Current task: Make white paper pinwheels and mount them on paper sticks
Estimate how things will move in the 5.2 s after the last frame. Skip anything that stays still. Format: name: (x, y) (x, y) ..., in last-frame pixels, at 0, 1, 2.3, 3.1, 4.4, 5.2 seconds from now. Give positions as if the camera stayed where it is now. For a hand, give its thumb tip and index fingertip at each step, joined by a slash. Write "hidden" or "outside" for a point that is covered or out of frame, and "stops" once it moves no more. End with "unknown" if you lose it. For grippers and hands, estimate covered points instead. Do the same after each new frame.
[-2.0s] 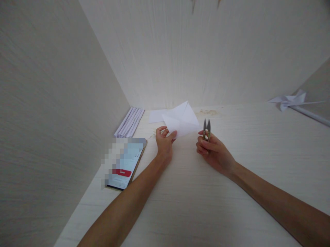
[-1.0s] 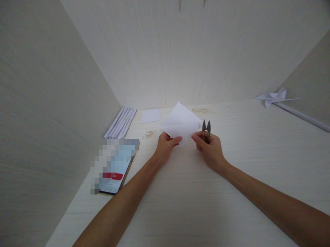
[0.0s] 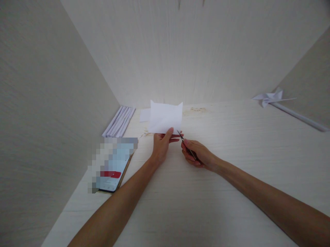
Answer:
creased white paper square: (166, 118) (167, 118) (171, 122) (174, 123) (177, 126) (171, 123)
left hand: (174, 128)/(177, 129) (176, 128)/(178, 129) (179, 133)/(178, 129) (181, 135)/(179, 129) (175, 130)/(175, 130) (165, 126)/(162, 131)

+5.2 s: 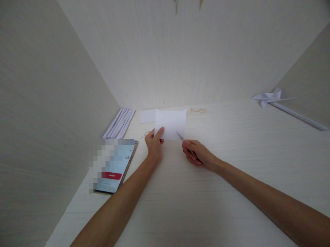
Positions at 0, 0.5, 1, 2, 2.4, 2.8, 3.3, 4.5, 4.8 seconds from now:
creased white paper square: (170, 125) (171, 119) (167, 123) (164, 120) (164, 120) (165, 121) (165, 123) (169, 121) (171, 122)
left hand: (165, 128)/(162, 133) (169, 127)/(168, 130) (176, 131)/(177, 139) (171, 127)/(174, 140) (171, 127)/(175, 141) (172, 127)/(176, 141) (171, 127)/(174, 144) (176, 130)/(173, 147) (178, 131)/(175, 147)
right hand: (181, 141)/(189, 153) (182, 139)/(188, 151) (185, 136)/(188, 147) (181, 140)/(186, 152) stops

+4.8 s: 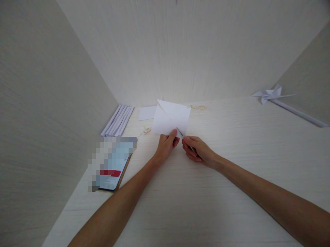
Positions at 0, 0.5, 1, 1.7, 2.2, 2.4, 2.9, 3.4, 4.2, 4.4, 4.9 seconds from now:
creased white paper square: (171, 119) (171, 120) (172, 121) (175, 122) (176, 123) (165, 121) (173, 122) (166, 124) (172, 122) stops
metal thread snips: (188, 143) (189, 143) (189, 143) (189, 142) (189, 142) (187, 144) (196, 133) (192, 134) (196, 134) stops
left hand: (178, 127)/(175, 144) (178, 128)/(175, 139) (172, 126)/(170, 131) (174, 127)/(174, 137) (174, 127)/(173, 135) (165, 123)/(165, 130) (171, 126)/(171, 133) (177, 129)/(175, 132) (183, 134)/(179, 136) (184, 134)/(180, 135) (184, 134)/(180, 133)
right hand: (181, 136)/(187, 147) (182, 137)/(187, 147) (182, 137)/(188, 149) (182, 135)/(190, 148) (182, 136)/(188, 148) (180, 138)/(185, 149) (184, 135)/(185, 138) (182, 139)/(183, 144) (180, 141)/(185, 143) stops

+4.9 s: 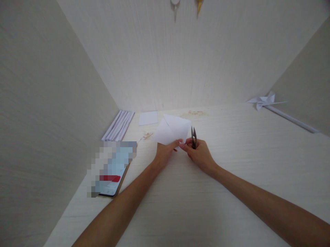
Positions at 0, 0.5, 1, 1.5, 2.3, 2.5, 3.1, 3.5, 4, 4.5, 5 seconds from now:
creased white paper square: (172, 130) (172, 129) (171, 131) (170, 131) (160, 131) (160, 130) (162, 129) (173, 130) (179, 133) (171, 130) (170, 129)
metal thread snips: (194, 139) (193, 139) (196, 138) (197, 137) (186, 148) (186, 148) (191, 140) (195, 138) (209, 135) (192, 140) (194, 139)
left hand: (182, 140)/(179, 139) (182, 140)/(180, 139) (180, 137)/(178, 138) (180, 138)/(178, 140) (171, 133)/(172, 135) (172, 133)/(173, 136) (174, 134)/(172, 135) (170, 132)/(168, 131) (185, 143)/(182, 139) (177, 136)/(174, 132) (179, 136)/(175, 135)
right hand: (178, 144)/(184, 147) (179, 144)/(186, 148) (181, 140)/(184, 144) (184, 137)/(187, 143) (179, 143)/(186, 153) (179, 142)/(186, 153) (177, 146)/(181, 146) (181, 145)/(188, 145) (196, 132)/(203, 139) (178, 148)/(183, 148) (179, 143)/(184, 146)

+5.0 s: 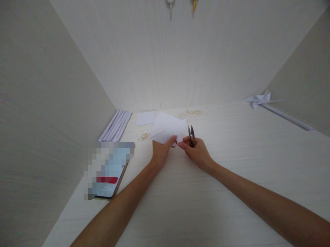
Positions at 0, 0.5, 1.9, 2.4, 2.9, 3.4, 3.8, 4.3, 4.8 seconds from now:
creased white paper square: (168, 129) (168, 128) (154, 130) (156, 132) (157, 131) (155, 131) (168, 129) (174, 132) (172, 129)
metal thread snips: (192, 138) (193, 137) (177, 148) (180, 152) (181, 152) (181, 151) (190, 140) (201, 133) (202, 131)
left hand: (176, 135)/(172, 135) (177, 136)/(173, 134) (165, 131)/(165, 132) (168, 131)/(170, 135) (169, 132)/(170, 135) (167, 131)/(168, 133) (178, 137)/(174, 133) (169, 135)/(168, 132) (175, 136)/(175, 134)
right hand: (177, 143)/(182, 145) (178, 142)/(183, 145) (173, 146)/(176, 152) (175, 145)/(177, 154) (176, 145)/(179, 155) (175, 145)/(181, 157) (175, 146)/(180, 145) (186, 137)/(191, 137) (188, 134)/(194, 137)

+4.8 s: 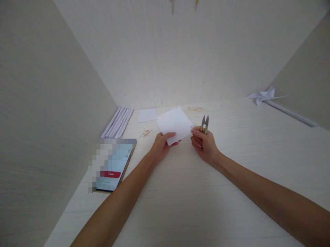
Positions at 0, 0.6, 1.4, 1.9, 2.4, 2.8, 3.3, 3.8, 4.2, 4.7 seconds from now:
creased white paper square: (174, 125) (170, 126) (171, 124) (172, 127) (158, 126) (159, 126) (160, 126) (160, 125) (171, 127) (177, 124)
metal thread snips: (204, 127) (193, 134) (193, 134) (194, 132) (184, 140) (184, 143) (185, 143) (187, 138) (191, 136) (207, 128)
left hand: (177, 133)/(177, 131) (176, 130)/(172, 127) (179, 132)/(177, 131) (180, 132)/(180, 135) (168, 128)/(168, 129) (169, 128)/(168, 129) (171, 129)/(170, 129) (169, 128)/(167, 129) (173, 130)/(171, 128) (178, 133)/(176, 132)
right hand: (190, 130)/(196, 133) (179, 142)/(181, 143) (178, 140)/(186, 143) (183, 134)/(185, 141) (183, 132)/(181, 143) (180, 136)/(180, 148) (180, 136)/(183, 148) (182, 133)/(183, 142) (178, 142)/(185, 144) (194, 128)/(199, 132)

